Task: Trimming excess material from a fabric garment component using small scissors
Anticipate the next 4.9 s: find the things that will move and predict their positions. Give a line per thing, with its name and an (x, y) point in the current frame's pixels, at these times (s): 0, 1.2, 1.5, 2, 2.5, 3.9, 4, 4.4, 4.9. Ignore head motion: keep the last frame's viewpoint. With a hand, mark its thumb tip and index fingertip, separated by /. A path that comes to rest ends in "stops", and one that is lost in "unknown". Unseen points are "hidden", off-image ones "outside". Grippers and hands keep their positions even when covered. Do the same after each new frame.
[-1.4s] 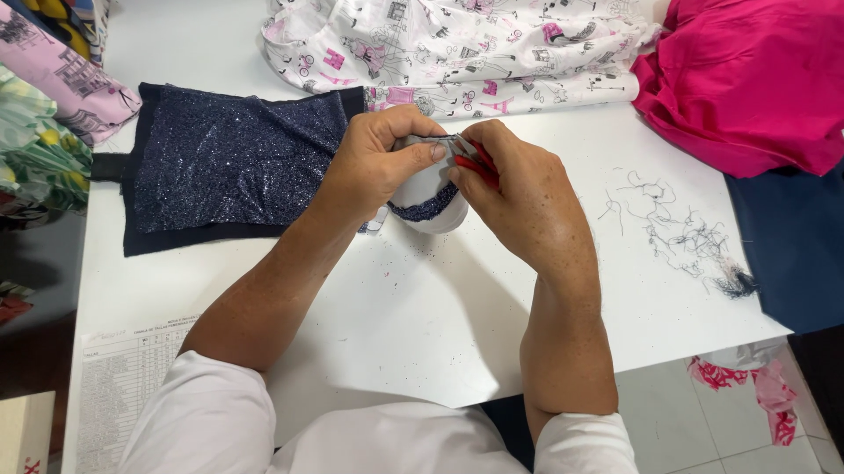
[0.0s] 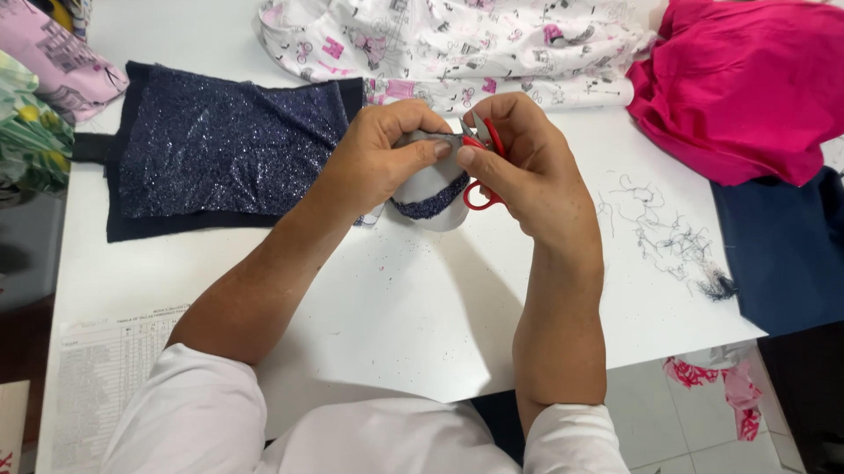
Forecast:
red-handled thread snips: (483, 153) (481, 152) (476, 155) (474, 156) (474, 155) (477, 152) (476, 151) (457, 148) (455, 164)
grey fabric piece with navy glitter trim: (430, 187) (426, 177) (424, 176) (424, 176) (427, 177) (425, 183) (424, 182) (418, 180) (411, 171)
left hand: (450, 145)/(454, 149) (447, 135)/(446, 132) (449, 138)/(447, 135) (445, 137)/(449, 134) (445, 137)/(449, 134) (446, 139)/(450, 142) (447, 143)/(449, 144) (442, 141)/(445, 145) (430, 119)/(423, 124)
right hand: (461, 149)/(474, 132) (465, 166)/(472, 145) (460, 167)/(463, 147) (459, 164)/(464, 146) (459, 164)/(461, 146) (455, 158)/(464, 137) (453, 154)/(464, 133) (456, 151)/(441, 136) (443, 158)/(435, 151)

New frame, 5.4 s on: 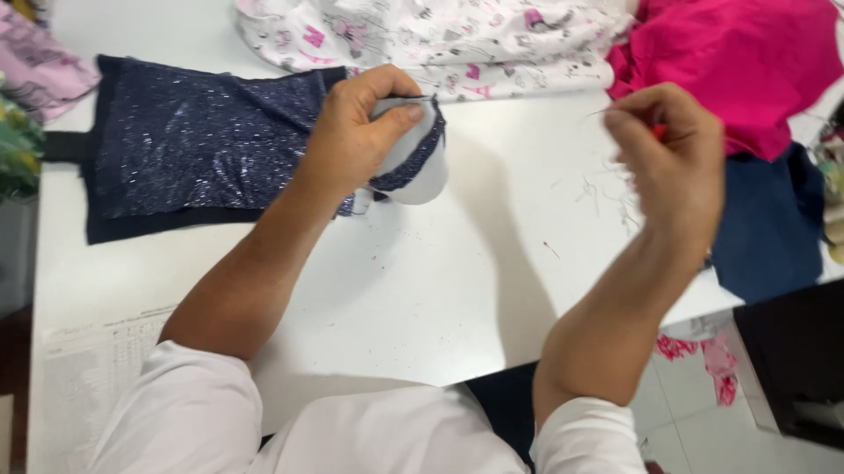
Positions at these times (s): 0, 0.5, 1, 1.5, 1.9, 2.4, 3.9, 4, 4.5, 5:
red-handled thread snips: (657, 133) (726, 184) (486, 120) (486, 117) (479, 96) (452, 121) (447, 121) (448, 121) (462, 116) (458, 119)
grey fabric piece with navy glitter trim: (413, 153) (428, 169) (406, 175) (425, 162) (409, 136) (401, 144) stops
left hand: (419, 109)/(420, 108) (427, 130)/(425, 130) (421, 127)/(420, 123) (424, 133)/(425, 129) (409, 98)/(414, 98) (413, 102)/(419, 101) (415, 102)/(420, 105) (416, 103)/(421, 105) (412, 101)/(424, 97) (410, 101)/(426, 105)
right hand: (609, 115)/(613, 114) (703, 203)/(723, 185) (440, 135)/(425, 103) (450, 128)/(453, 127) (465, 103)/(468, 89) (434, 124)/(439, 119) (431, 130)/(438, 116) (432, 130)/(440, 116) (441, 121)/(449, 120) (442, 129)/(448, 125)

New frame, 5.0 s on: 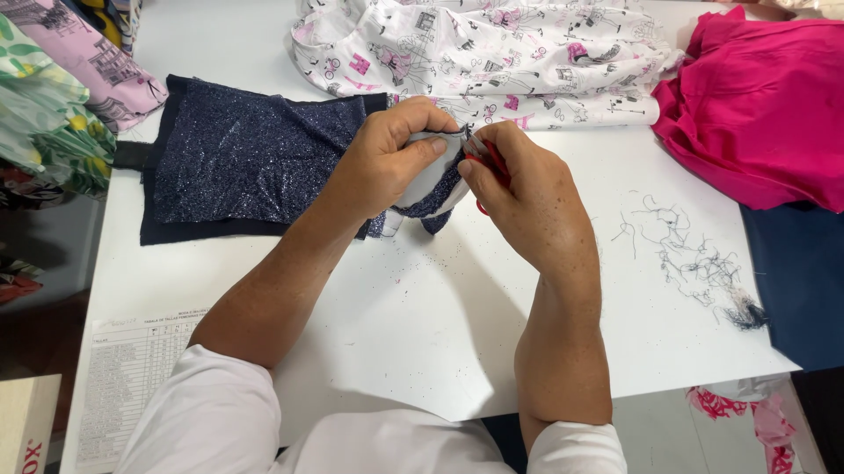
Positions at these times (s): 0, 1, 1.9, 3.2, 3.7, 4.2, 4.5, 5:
red-handled thread snips: (489, 161) (491, 160) (493, 159) (497, 153) (492, 180) (493, 183) (496, 182) (475, 154)
grey fabric piece with navy glitter trim: (434, 182) (433, 182) (436, 184) (434, 166) (442, 171) (446, 173) (444, 169) (437, 158)
left hand: (444, 141)/(459, 145) (444, 140)/(457, 138) (446, 145)/(458, 145) (436, 126)/(445, 130) (454, 143)/(458, 144) (445, 134)/(453, 138) (449, 138)/(449, 137) (439, 130)/(445, 133)
right hand: (473, 170)/(480, 166) (475, 169)/(482, 163) (456, 167)/(481, 148) (473, 148)/(471, 136) (483, 144)/(475, 138) (473, 142)/(473, 137) (475, 139)/(476, 143) (465, 165)/(475, 138)

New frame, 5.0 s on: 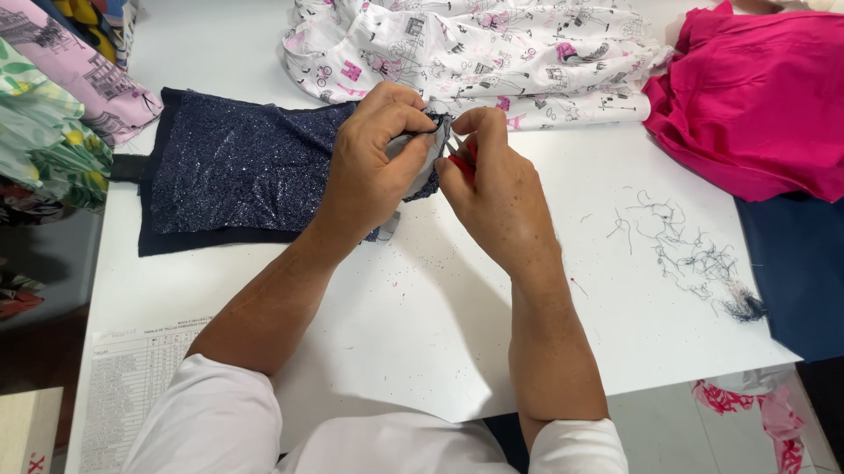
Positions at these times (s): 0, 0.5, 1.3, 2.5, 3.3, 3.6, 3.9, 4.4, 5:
red-handled thread snips: (463, 155) (463, 153) (450, 145) (475, 146) (487, 192) (486, 193) (475, 196) (491, 163) (474, 191)
grey fabric piece with navy glitter trim: (425, 161) (425, 162) (421, 162) (415, 192) (441, 167) (422, 185) (425, 188) (429, 176) (429, 179)
left hand: (425, 133)/(431, 136) (433, 136)/(434, 139) (431, 127)/(437, 133) (432, 138)/(430, 142) (437, 143)/(436, 149) (430, 144)/(441, 146) (431, 137)/(442, 142) (425, 134)/(437, 141) (440, 145)/(437, 144)
right hand: (453, 166)/(462, 140) (458, 160)/(464, 128) (453, 152)/(455, 87) (469, 158)/(463, 100) (475, 140)/(467, 140) (465, 146)/(459, 145) (463, 142)/(456, 143) (475, 143)/(470, 120) (464, 146)/(458, 140)

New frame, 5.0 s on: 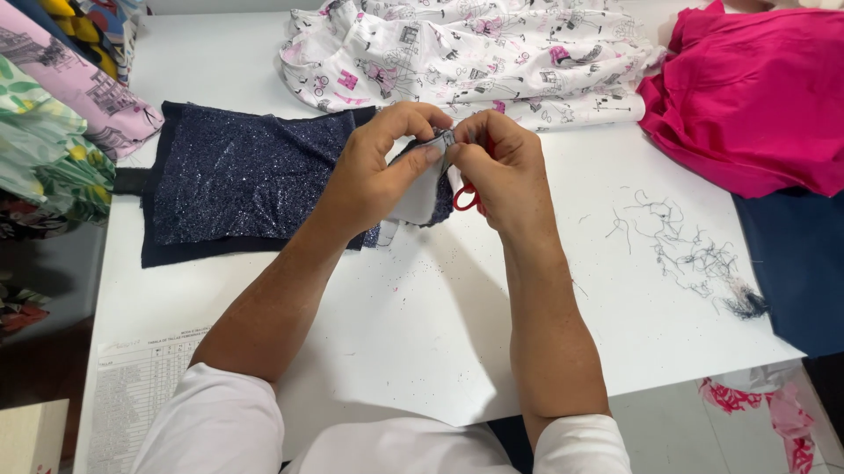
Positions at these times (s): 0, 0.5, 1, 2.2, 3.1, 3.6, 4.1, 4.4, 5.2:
red-handled thread snips: (471, 194) (473, 193) (473, 160) (473, 170) (466, 164) stops
grey fabric piece with navy glitter trim: (426, 183) (423, 189) (414, 192) (413, 194) (413, 199) stops
left hand: (435, 149)/(433, 149) (436, 144)/(437, 146) (433, 146)/(440, 142) (429, 149)/(438, 153) (429, 154)/(432, 154) (429, 152)/(433, 150) (430, 154)/(431, 153) (428, 151)/(433, 149) (427, 163)/(438, 170)
right hand: (460, 149)/(453, 144) (452, 145)/(456, 137) (453, 161)/(447, 136) (450, 177)/(451, 162) (446, 170)/(449, 158) (442, 172)/(447, 159) (443, 169)/(450, 159) (438, 171)/(446, 161) (453, 185)/(440, 131)

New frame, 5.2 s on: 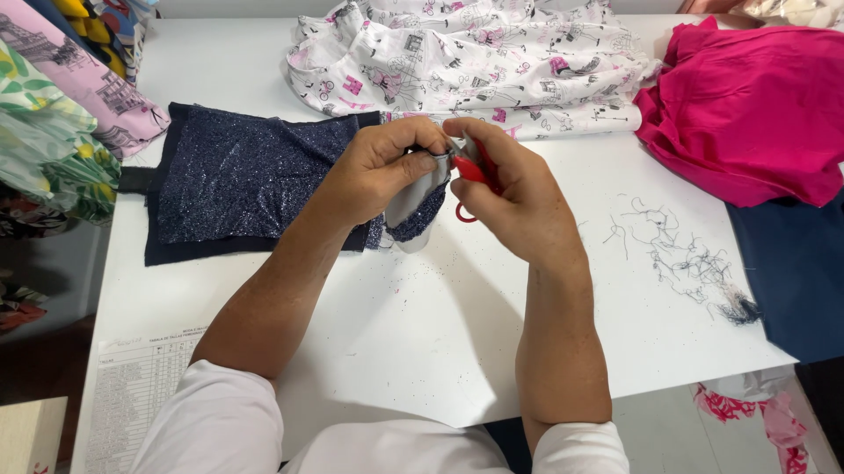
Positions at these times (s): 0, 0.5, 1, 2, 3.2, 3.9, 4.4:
red-handled thread snips: (472, 166) (494, 172) (499, 173) (738, 245) (519, 176) (491, 151) hidden
grey fabric piece with navy glitter trim: (418, 200) (424, 195) (423, 188) (436, 181) (470, 202) (454, 187) (452, 181)
left hand: (435, 164)/(446, 170) (434, 156)/(437, 159) (433, 160)/(447, 159) (435, 149)/(440, 144) (444, 144)/(443, 138) (444, 141)/(425, 128) (443, 141)/(445, 130)
right hand: (460, 185)/(449, 133) (465, 186)/(471, 159) (470, 164)/(471, 150) (745, 181)/(739, 183) (478, 182)/(471, 175) (477, 153)/(462, 143) (476, 140)/(471, 151)

